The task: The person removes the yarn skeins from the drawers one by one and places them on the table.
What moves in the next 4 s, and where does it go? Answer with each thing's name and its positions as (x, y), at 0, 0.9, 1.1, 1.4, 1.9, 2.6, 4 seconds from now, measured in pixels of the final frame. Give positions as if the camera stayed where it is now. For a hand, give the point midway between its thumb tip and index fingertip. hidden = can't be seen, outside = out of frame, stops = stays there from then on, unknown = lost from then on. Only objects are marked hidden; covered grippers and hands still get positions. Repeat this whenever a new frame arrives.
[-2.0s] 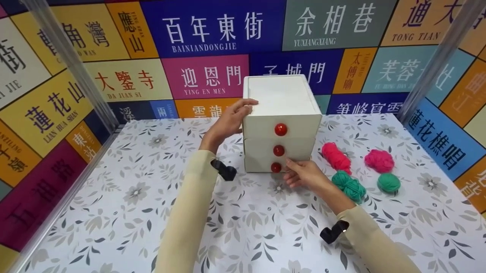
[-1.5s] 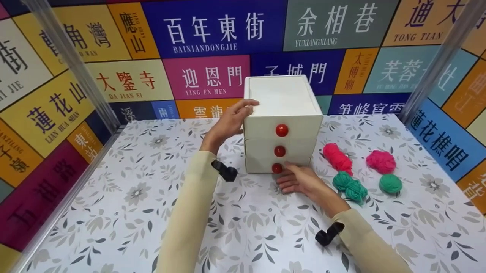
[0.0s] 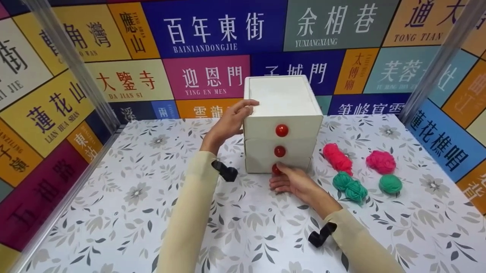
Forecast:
white bottom drawer with red knob: (278, 165) (278, 169) (278, 171) (280, 174) (281, 181) (281, 189) (283, 208)
right hand: (279, 166) (280, 172) (280, 175) (281, 179) (282, 187) (283, 195) (285, 216)

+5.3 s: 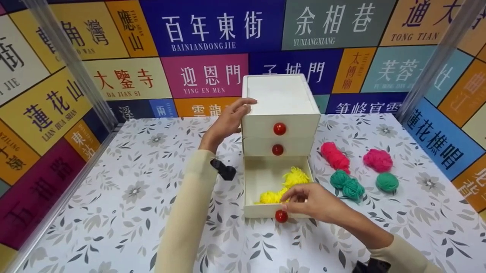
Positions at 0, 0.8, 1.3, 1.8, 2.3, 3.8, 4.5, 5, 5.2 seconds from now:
elongated yellow yarn skein: (273, 198) (273, 198) (269, 197) (269, 198) (269, 197) (301, 189) (331, 192) (352, 206) (356, 208)
right hand: (286, 202) (276, 188) (273, 191) (273, 194) (274, 195) (300, 180) (328, 182) (348, 197) (353, 199)

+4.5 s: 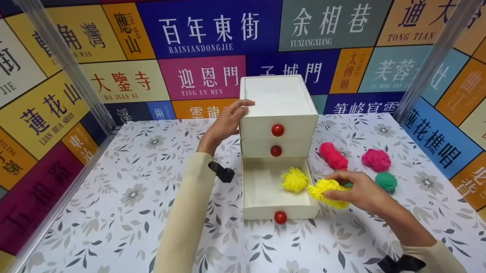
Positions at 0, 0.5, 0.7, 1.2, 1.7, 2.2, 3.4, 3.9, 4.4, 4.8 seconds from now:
elongated yellow yarn skein: (329, 193) (350, 207) (355, 209) (357, 211) (360, 209) stops
round yellow yarn ball: (295, 180) (295, 180) (295, 180) (295, 180) (295, 180) (295, 180) (295, 180) (289, 180) (283, 186) (282, 186)
right hand: (326, 182) (347, 198) (352, 199) (355, 201) (354, 193) (333, 177) (294, 172) (286, 177) (286, 185) (284, 186)

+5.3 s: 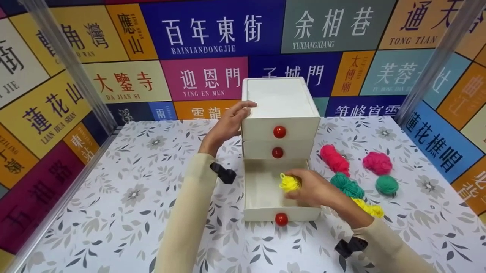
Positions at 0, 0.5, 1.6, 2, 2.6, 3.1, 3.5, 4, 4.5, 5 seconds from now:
round yellow yarn ball: (291, 184) (303, 182) (344, 179) (364, 182) (388, 192) (399, 201) (400, 205) (398, 205) (393, 208) (393, 208)
right hand: (289, 181) (299, 179) (340, 170) (361, 174) (387, 183) (395, 191) (396, 195) (393, 196) (389, 193) (386, 190)

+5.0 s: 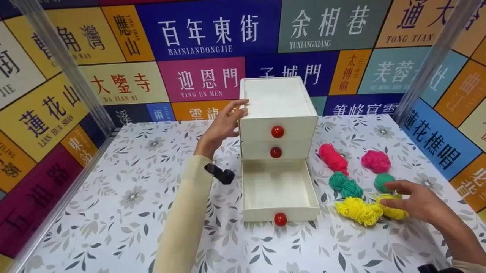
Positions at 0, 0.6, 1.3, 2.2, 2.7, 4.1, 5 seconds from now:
white bottom drawer with red knob: (280, 211) (280, 211) (280, 211) (280, 211) (280, 211) (280, 209) (280, 200)
right hand: (385, 189) (359, 184) (323, 196) (295, 218) (287, 223) (282, 221) (281, 209)

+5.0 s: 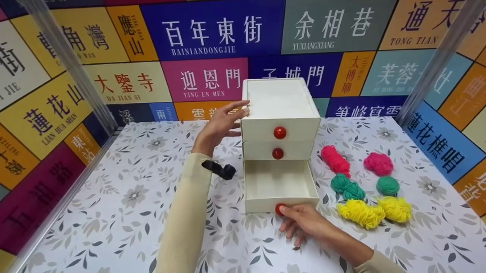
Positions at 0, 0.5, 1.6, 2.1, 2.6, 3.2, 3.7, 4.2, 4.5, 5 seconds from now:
white bottom drawer with red knob: (281, 201) (280, 194) (279, 186) (278, 180) (276, 176) (276, 172) (275, 168) stops
right hand: (283, 211) (281, 202) (281, 193) (279, 188) (278, 184) (277, 179) (277, 173) stops

